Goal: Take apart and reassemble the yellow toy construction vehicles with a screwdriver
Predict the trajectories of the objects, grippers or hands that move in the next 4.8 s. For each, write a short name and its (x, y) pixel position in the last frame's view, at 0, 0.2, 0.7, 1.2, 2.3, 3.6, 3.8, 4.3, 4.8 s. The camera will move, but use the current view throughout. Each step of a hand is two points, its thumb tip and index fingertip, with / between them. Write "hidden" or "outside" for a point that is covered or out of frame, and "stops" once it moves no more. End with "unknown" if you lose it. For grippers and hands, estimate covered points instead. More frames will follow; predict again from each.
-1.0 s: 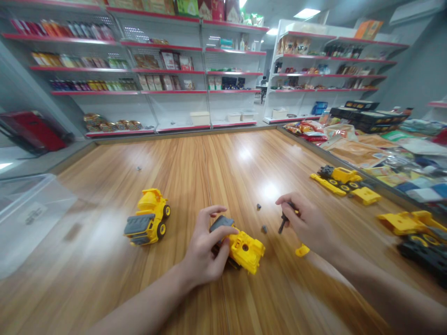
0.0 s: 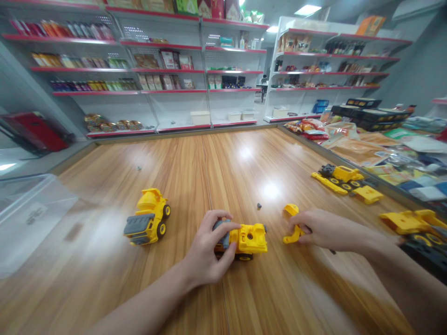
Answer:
yellow toy excavator truck body: (242, 240) (243, 240) (243, 240) (243, 241) (246, 251) (255, 282) (256, 266) (257, 272) (257, 270)
yellow toy excavator arm with bucket: (294, 224) (284, 211) (282, 204) (278, 199) (255, 222) hidden hidden hidden hidden
black screwdriver: (311, 233) (302, 222) (310, 219) (305, 216) (285, 242) (292, 242) (290, 244) (287, 253) (286, 252)
left hand: (233, 244)/(241, 229) (233, 249)/(243, 228) (237, 251)/(245, 229) (236, 252)/(245, 230) (242, 261)/(252, 238) (247, 282)/(242, 267) (244, 281)/(242, 257) (251, 287)/(256, 246) (254, 287)/(258, 247)
right hand: (301, 237)/(292, 236) (292, 222)/(283, 224) (287, 208)/(284, 207) (282, 202)/(283, 208) (264, 241)/(270, 242) (267, 234)/(268, 233) (264, 238)/(268, 239) (262, 253)/(269, 254) (262, 252)/(267, 251)

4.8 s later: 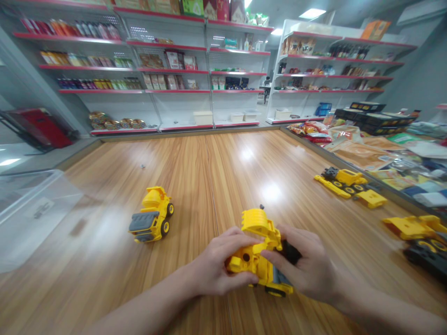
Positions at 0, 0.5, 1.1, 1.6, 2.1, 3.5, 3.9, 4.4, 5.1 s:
yellow toy excavator truck body: (261, 270) (258, 267) (250, 248) (244, 253) (248, 249) (250, 248) (249, 245) (247, 242) (247, 242)
yellow toy excavator arm with bucket: (262, 229) (249, 233) (231, 219) (228, 237) (245, 244) (250, 245) (250, 242) (246, 235) (249, 234)
black screwdriver: (291, 253) (285, 253) (285, 223) (299, 231) (284, 245) (278, 248) (277, 240) (279, 224) (275, 227)
small gray screw: hidden hidden (268, 227) (274, 225) (261, 241) hidden hidden hidden hidden
left hand: (258, 287)/(262, 248) (261, 283)/(258, 248) (238, 239)/(240, 236) (234, 238)/(240, 226) (247, 249)/(245, 246) (251, 249)/(249, 248) (248, 247)/(246, 242) (245, 242)/(245, 232) (246, 243)/(244, 236)
right hand: (267, 252)/(271, 251) (263, 252)/(272, 256) (274, 222)/(267, 221) (277, 231)/(277, 232) (264, 245)/(261, 242) (259, 242)/(267, 253) (262, 238)/(258, 239) (272, 222)/(276, 219) (269, 230)/(266, 224)

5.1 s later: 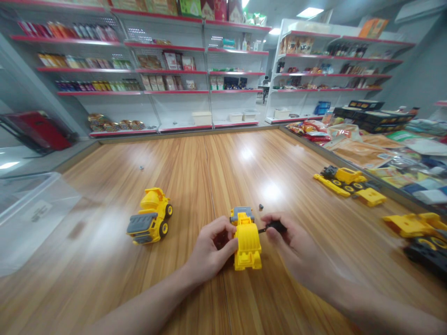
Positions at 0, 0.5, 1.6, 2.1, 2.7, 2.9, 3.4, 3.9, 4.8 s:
yellow toy excavator arm with bucket: (247, 234) (244, 230) (243, 227) (244, 225) (244, 223) (245, 223) (243, 224) (243, 226) (247, 232)
left hand: (245, 243)/(243, 236) (242, 240)/(239, 231) (239, 236)/(238, 230) (239, 236)/(238, 230) (238, 235)/(237, 228) (238, 235)/(237, 228) (238, 235)/(237, 229) (239, 237)/(238, 230) (241, 239)/(240, 236)
right hand: (268, 230)/(265, 223) (272, 226)/(264, 223) (271, 226)/(264, 221) (272, 226)/(262, 214) (270, 227)/(263, 218) (269, 227)/(264, 216) (269, 227)/(265, 227) (269, 229)/(265, 230) (269, 232)/(267, 236)

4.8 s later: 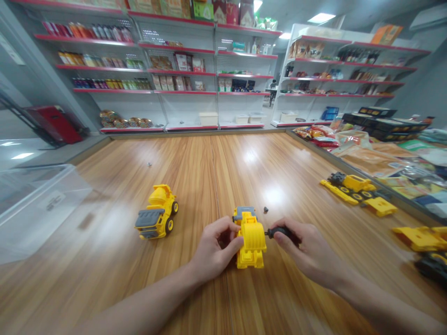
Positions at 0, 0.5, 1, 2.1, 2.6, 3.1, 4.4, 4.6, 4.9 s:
yellow toy excavator truck body: (249, 242) (264, 255) (265, 268) (267, 261) (271, 277) (264, 254) (246, 225) (245, 224) (249, 238)
yellow toy excavator arm with bucket: (253, 234) (287, 256) (294, 275) (301, 244) (307, 279) (288, 239) (263, 213) (256, 215) (262, 234)
black screwdriver: (279, 233) (295, 236) (294, 237) hidden hidden hidden (284, 246) (283, 251) (299, 246)
left hand: (247, 241)/(245, 237) (247, 252)/(252, 236) (247, 264)/(258, 240) (264, 279)/(266, 238) (261, 295)/(269, 254) (257, 268)/(257, 240) (233, 230)/(233, 207) (246, 251)/(251, 232) (255, 268)/(251, 254)
right hand: (275, 236)/(273, 239) (284, 229)/(282, 243) (278, 230)/(273, 238) (272, 246)/(279, 249) (274, 261)/(279, 271) (274, 232)/(281, 241) (269, 251)/(264, 236) (269, 255)/(260, 238) (280, 241)/(271, 213)

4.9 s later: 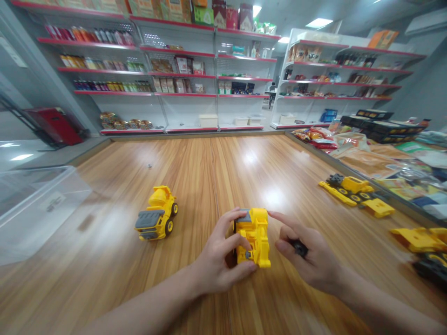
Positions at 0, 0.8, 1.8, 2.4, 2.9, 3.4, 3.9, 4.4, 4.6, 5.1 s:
yellow toy excavator truck body: (248, 239) (248, 252) (243, 247) (245, 247) (250, 253) (255, 267) (257, 265) (257, 255) stops
yellow toy excavator arm with bucket: (261, 235) (235, 242) (251, 238) (254, 242) (254, 248) (257, 242) (256, 243) (252, 238) stops
black screwdriver: (298, 247) (276, 218) (299, 241) (287, 259) (306, 252) (294, 259) (293, 252) (287, 236) (280, 239) (275, 237)
small gray screw: (265, 212) (267, 214) (272, 223) (261, 247) (271, 238) (264, 250) (265, 245) hidden hidden hidden
left hand: (254, 268)/(250, 255) (217, 262)/(236, 246) (239, 249)/(244, 221) (248, 263)/(263, 236) (231, 234)/(244, 231) (243, 258)/(252, 238) (250, 273)/(260, 238) (252, 269)/(254, 231) (249, 261)/(249, 227) (253, 270)/(253, 230)
right hand: (279, 242)/(270, 214) (274, 218)/(266, 217) (281, 232)/(274, 230) (274, 251)/(262, 252) (283, 245)/(276, 243) (278, 254)/(268, 259) (276, 245)/(267, 248) (275, 236)/(274, 232) (273, 239)/(270, 240) (272, 240)/(261, 230)

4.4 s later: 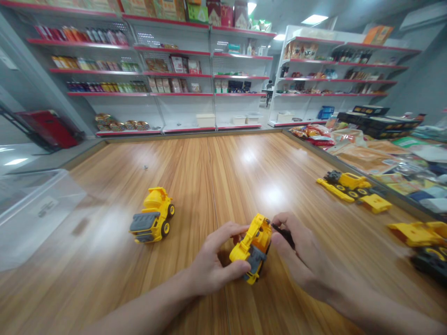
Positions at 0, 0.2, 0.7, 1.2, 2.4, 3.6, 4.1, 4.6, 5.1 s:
yellow toy excavator truck body: (254, 255) (252, 253) (251, 255) (252, 256) (254, 259) (256, 264) (257, 265) (250, 252) (235, 251)
yellow toy excavator arm with bucket: (249, 237) (246, 232) (247, 234) (247, 235) (250, 240) (252, 247) (252, 248) (249, 231) (231, 230)
black screwdriver: (284, 234) (277, 238) (272, 236) (284, 235) (275, 242) (280, 251) (284, 252) (283, 237) (272, 242)
left hand: (249, 269)/(251, 230) (246, 261)/(245, 226) (250, 271)/(249, 230) (251, 277)/(248, 237) (258, 301)/(251, 243) (260, 306)/(255, 247) (259, 303)/(256, 247) (230, 235)/(238, 219) unknown
right hand: (272, 235)/(271, 231) (270, 238)/(267, 240) (269, 239)/(258, 229) (276, 240)/(260, 227) (265, 241)/(261, 237) (269, 247)/(267, 255) (268, 245)/(268, 260) (269, 263)/(264, 231) (261, 250)/(247, 229)

